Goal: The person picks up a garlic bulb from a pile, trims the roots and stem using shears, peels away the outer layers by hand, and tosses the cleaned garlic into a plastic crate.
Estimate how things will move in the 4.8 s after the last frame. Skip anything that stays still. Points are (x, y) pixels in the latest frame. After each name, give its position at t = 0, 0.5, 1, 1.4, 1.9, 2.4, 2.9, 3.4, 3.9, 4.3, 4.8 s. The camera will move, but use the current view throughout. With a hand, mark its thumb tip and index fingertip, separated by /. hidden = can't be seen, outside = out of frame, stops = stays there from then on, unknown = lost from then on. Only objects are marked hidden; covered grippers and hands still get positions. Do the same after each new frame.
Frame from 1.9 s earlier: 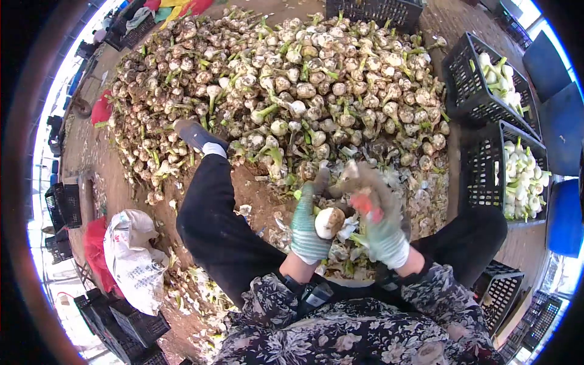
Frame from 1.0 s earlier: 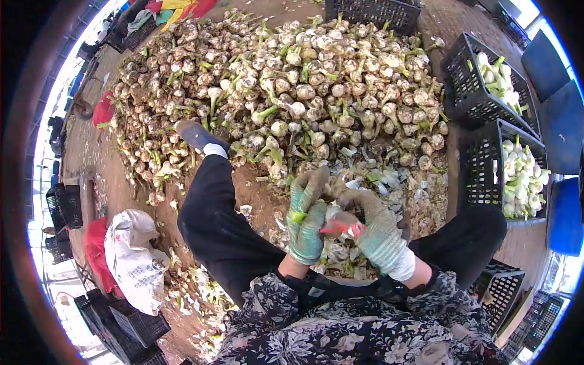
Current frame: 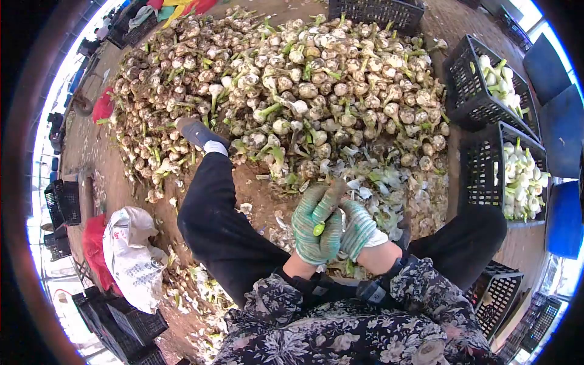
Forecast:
red-handled shears: (354, 178) (342, 173) (357, 197) (356, 211) (335, 222) (336, 253) (341, 213) (343, 211) (337, 221) (340, 231) (391, 137)
garlic bulb with short green stem: (324, 224) (340, 229) (322, 215) (331, 219) (319, 211) (313, 208) (317, 212) (321, 212) (324, 214) (339, 217) hidden
left hand: (333, 209)/(339, 184) (328, 196)/(337, 186) (313, 190)/(326, 181) (318, 194)/(330, 183) (302, 192)/(312, 183) (302, 187)/(313, 178) (301, 190)/(309, 172) (304, 193)/(311, 176) (306, 194)/(316, 182) (312, 186)/(318, 183) (277, 178)/(287, 179)
right hand: (337, 195)/(327, 199) (341, 172)/(343, 157) (352, 201)/(354, 174) (346, 212)/(346, 190) (342, 222)/(342, 193) (332, 238)/(328, 225) (338, 224)/(334, 206) (342, 212)/(337, 203) (330, 226)/(333, 210) (340, 229)/(343, 197) (387, 144)/(374, 138)

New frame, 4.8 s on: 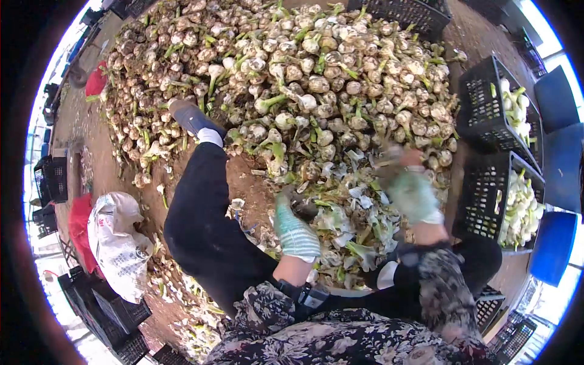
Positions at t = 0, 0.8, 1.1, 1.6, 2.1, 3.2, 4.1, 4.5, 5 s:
red-handled shears: (411, 160) (362, 219) (384, 221) (374, 228) (380, 229) (409, 215) (381, 256) (397, 239) (383, 251)
garlic bulb with long green stem: hidden (337, 207) (353, 217) (353, 218) (358, 223) (356, 234) (362, 233) (367, 238) (364, 233)
left hand: (281, 189)/(291, 189) (317, 205)/(339, 196) (366, 236)/(341, 195) (365, 242)/(344, 199) (349, 218)/(354, 200) (371, 262)/(354, 204) (368, 255)/(360, 206) (373, 264)/(368, 207) (370, 258)/(356, 204)
right hand: (406, 167)/(392, 157) (362, 210)/(354, 186) (379, 221)/(381, 193) (375, 228)/(380, 197) (377, 224)/(383, 202) (402, 220)/(399, 200) (390, 243)/(389, 225) (390, 234)/(386, 208) (386, 241)/(389, 227)

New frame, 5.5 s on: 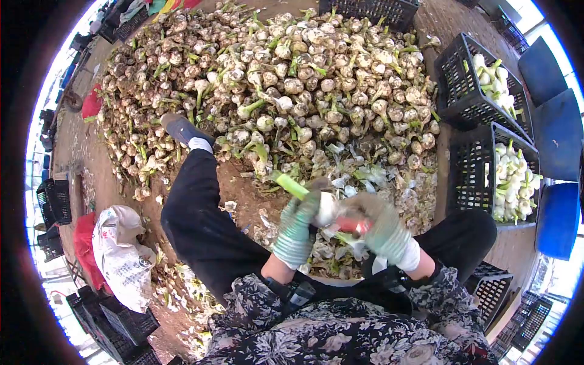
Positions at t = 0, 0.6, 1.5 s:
red-handled shears: (352, 224) (339, 222) (321, 207)
garlic bulb with long green stem: (324, 208) (324, 200) (311, 199)
left hand: (321, 200)/(320, 182) (313, 199)/(318, 185) (303, 197)/(305, 181)
right hand: (348, 217)/(346, 206) (341, 211)/(346, 193) (324, 196)/(333, 172)

